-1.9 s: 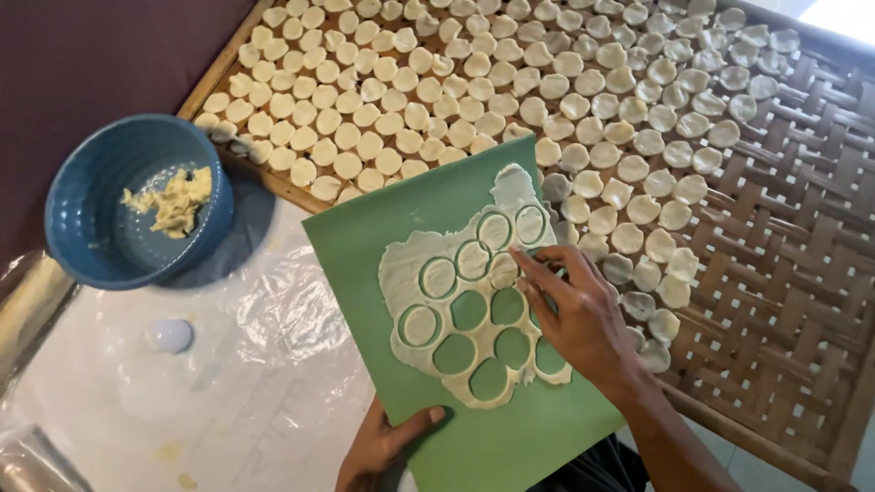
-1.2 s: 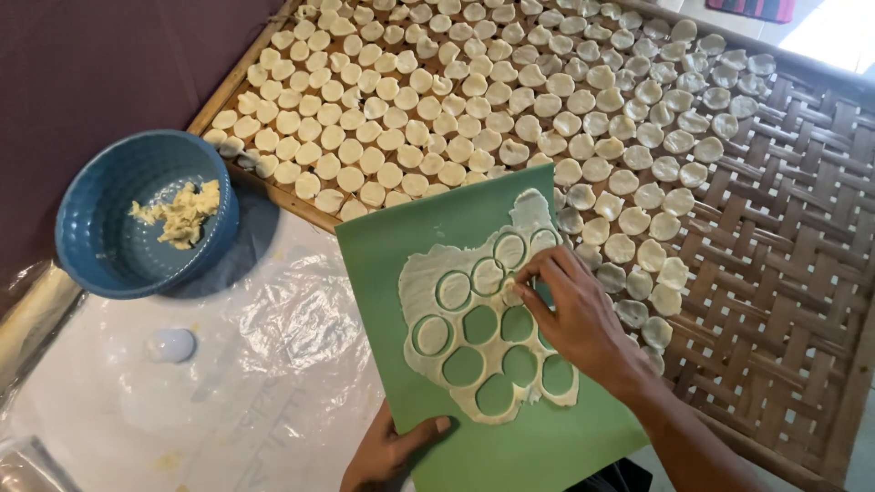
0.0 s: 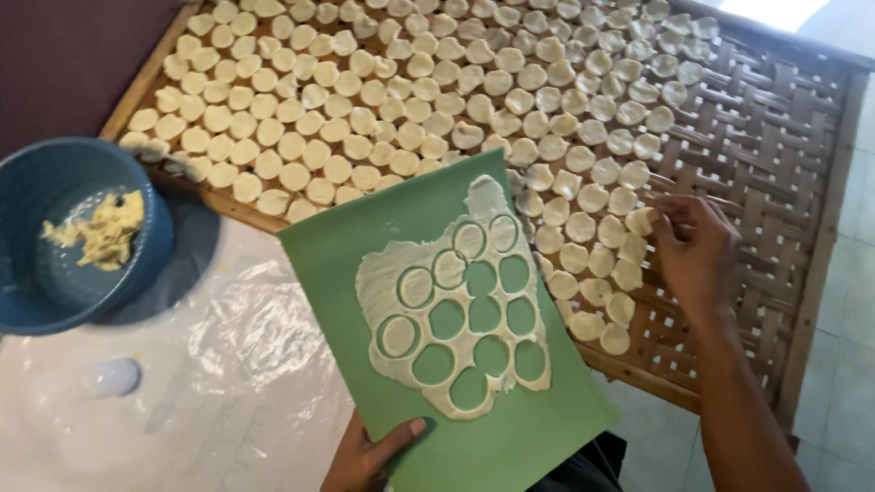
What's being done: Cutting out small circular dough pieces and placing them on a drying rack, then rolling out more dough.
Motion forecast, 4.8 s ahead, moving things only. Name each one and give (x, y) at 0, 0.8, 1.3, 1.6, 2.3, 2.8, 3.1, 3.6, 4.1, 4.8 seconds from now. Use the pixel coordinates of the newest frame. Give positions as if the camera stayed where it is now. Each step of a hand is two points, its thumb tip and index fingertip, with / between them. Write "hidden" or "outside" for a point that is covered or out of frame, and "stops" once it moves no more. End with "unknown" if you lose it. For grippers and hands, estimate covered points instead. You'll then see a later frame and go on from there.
green plastic mat: (448, 325) (459, 340) (466, 344) (463, 337) (457, 326) (467, 333) (464, 338) (459, 332) stops
sheet of dough: (457, 303) (456, 316) (462, 322) (462, 315) (459, 310) (466, 314) (463, 317) stops
small dough disc: (448, 268) (445, 278) (451, 292) (461, 294) (647, 193) (652, 197) stops
small dough disc: (469, 239) (469, 243) (478, 246) (477, 245) (471, 243) (481, 243) (466, 249) (478, 265) (673, 174) (667, 172)
right hand: (655, 218)/(664, 204) (457, 290)/(442, 263) (462, 295)/(463, 283) (459, 301)/(459, 288) (654, 193)/(659, 183) (610, 228)/(608, 204) (486, 267)/(468, 238) (486, 272)/(486, 264) (691, 174)/(687, 162) (673, 175)/(683, 161)

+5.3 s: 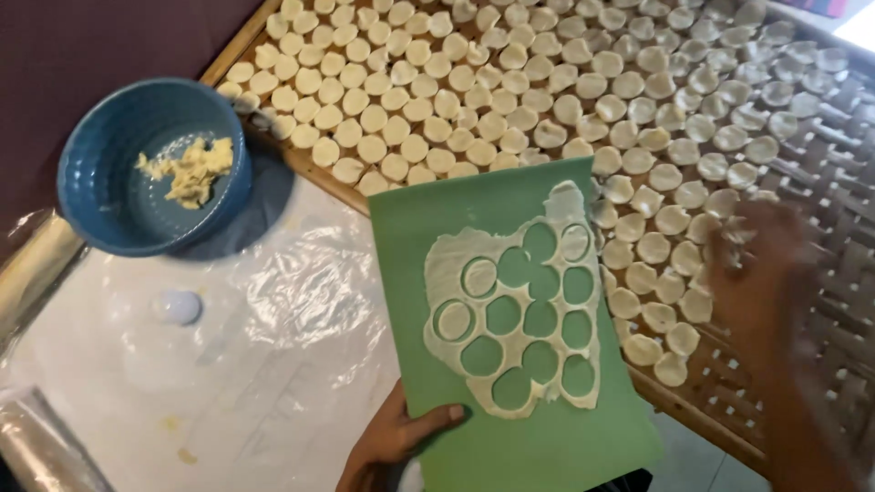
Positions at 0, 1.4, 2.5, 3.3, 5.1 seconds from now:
green plastic mat: (509, 328) (493, 316) (511, 331) (516, 332) (543, 278)
sheet of dough: (511, 306) (499, 301) (511, 309) (517, 307) (551, 259)
small dough disc: (479, 277) (784, 174) (778, 192) stops
small dough disc: (454, 320) (440, 314) (452, 319) (453, 323) (809, 160)
small dough disc: (574, 242) (562, 236) (572, 243) (574, 245) (636, 191)
left hand: (452, 419)/(454, 370) (440, 410)/(436, 368) (450, 416)/(453, 366) (456, 416)/(462, 389) (473, 362)/(471, 310)
right hand: (720, 229)/(737, 224) (804, 167)/(799, 158) (786, 177)/(795, 169) (477, 325)/(460, 304) (817, 167)/(831, 152)

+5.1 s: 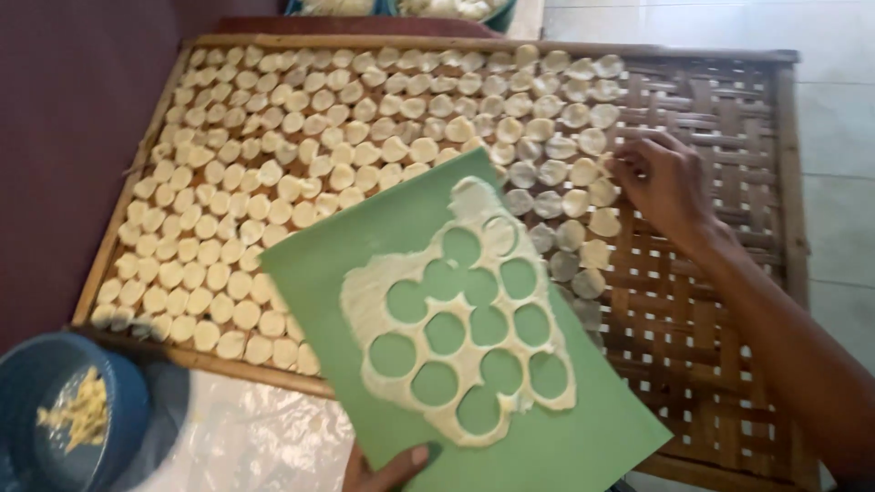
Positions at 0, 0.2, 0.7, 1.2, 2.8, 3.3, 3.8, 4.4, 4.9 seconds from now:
green plastic mat: (458, 342) (481, 328) (486, 328) (493, 338) (442, 346) outside outside outside outside
sheet of dough: (458, 321) (479, 307) (486, 307) (496, 315) (426, 321) outside outside outside outside
small white round cutter cap: outside outside outside outside outside outside outside outside (272, 463)
small dough disc: (499, 235) (521, 226) (530, 230) (546, 244) hidden hidden hidden hidden hidden
left hand: (420, 457)/(408, 401) (432, 439)/(426, 391) (440, 431)/(436, 389) (442, 436)/(437, 394) (392, 462)/(388, 412) outside outside outside outside
right hand: (617, 166)/(619, 152) (635, 156)/(641, 152) (553, 236)/(537, 217) (550, 241)/(553, 232) (642, 118)/(643, 118) (306, 263)/(294, 263) outside outside outside/(258, 476)

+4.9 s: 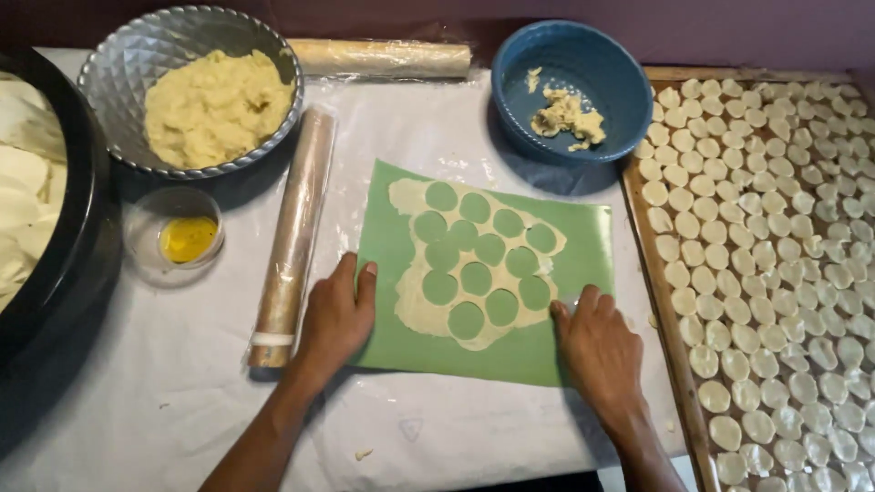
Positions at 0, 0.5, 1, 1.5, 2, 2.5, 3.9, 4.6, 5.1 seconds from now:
green plastic mat: (484, 280) (487, 270) (487, 270) (487, 270) (487, 270) (487, 270) (504, 303) (525, 316) (525, 316)
sheet of dough: (473, 260) (449, 254) (433, 237) (430, 231) (446, 223) (435, 228) (437, 277) (449, 271) (457, 286)
small white round cutter cap: (567, 306) (539, 285) (434, 292) (405, 285) (425, 314) hidden (397, 227) (476, 228) (457, 187)
left hand: (367, 275)/(361, 280) (354, 275)/(352, 287) (348, 277)/(351, 283) (347, 270)/(355, 292) (360, 272)/(359, 288) (377, 275)/(367, 297) (377, 280)/(365, 299) (382, 272)/(357, 261) (447, 300)/(427, 251)
right hand: (555, 308)/(587, 310) (520, 303)/(545, 284) (422, 309)/(454, 293) (394, 301)/(429, 277) (417, 311)/(447, 287) (458, 252)/(475, 229) (400, 226)/(406, 202) (480, 247)/(467, 204) (458, 203)/(457, 151)

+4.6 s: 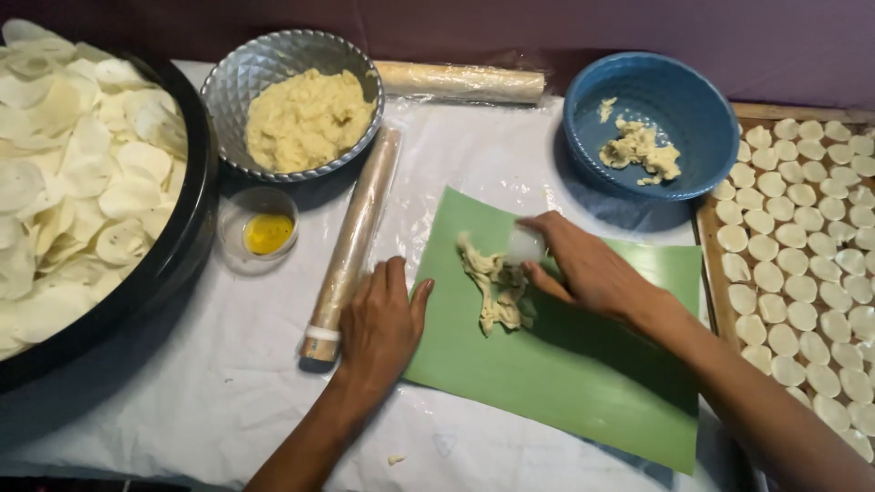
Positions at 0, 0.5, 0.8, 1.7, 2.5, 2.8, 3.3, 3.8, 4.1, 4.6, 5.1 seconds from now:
sheet of dough: (495, 287) (505, 304) (515, 307) (517, 297) stops
small white round cutter cap: (525, 246) (510, 205) (498, 188) stops
plastic-wrapped wooden rolling pin with white band: (353, 246) (353, 246) (353, 246) (341, 244) (506, 293) (502, 283) (503, 335) (501, 264) (497, 293) (495, 279) (508, 364)
left hand: (430, 282)/(407, 270) (491, 316)/(475, 266) (502, 301)/(498, 295) (391, 271)/(361, 229) (449, 328)/(462, 278) (453, 258)/(437, 262) (472, 336)/(462, 291) (473, 222)/(433, 180) (465, 280)/(445, 236) (466, 263)/(437, 217) (477, 422)/(456, 362)
right hand: (528, 266)/(518, 223) (509, 222)/(512, 171) (506, 338)/(507, 272) (600, 313)/(608, 260) (659, 248)/(676, 215) (573, 257)/(581, 263) (571, 335)/(570, 286) (569, 228)/(573, 192) (569, 277)/(574, 232) (566, 261)/(571, 224) (585, 413)/(587, 358)

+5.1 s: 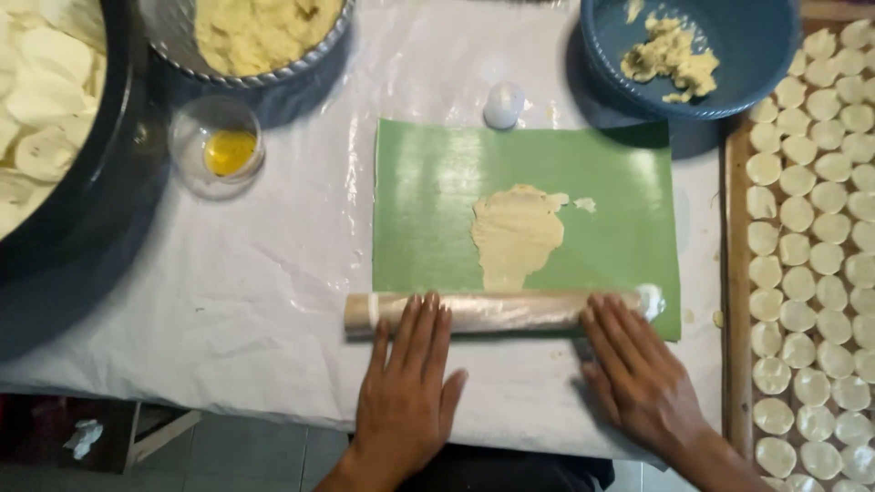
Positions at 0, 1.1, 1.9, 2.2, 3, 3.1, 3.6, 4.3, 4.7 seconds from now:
plastic-wrapped wooden rolling pin with white band: (503, 312) (489, 262) (494, 223) (493, 278) (490, 266) (496, 260) (503, 299) (525, 360) (509, 272)
left hand: (464, 372)/(444, 310) (443, 288)/(448, 229) (465, 213)/(444, 157) (476, 295)/(460, 236) (461, 282)/(441, 224) (448, 227)/(414, 169) (454, 262)/(409, 204) (496, 426)/(467, 357) (487, 245)/(438, 175)
right hand: (581, 366)/(588, 310) (569, 309)/(582, 246) (549, 213)/(555, 154) (566, 278)/(567, 222) (564, 261)/(570, 203) (565, 222)/(567, 192) (549, 242)/(573, 177) (604, 389)/(615, 319) (575, 257)/(590, 196)

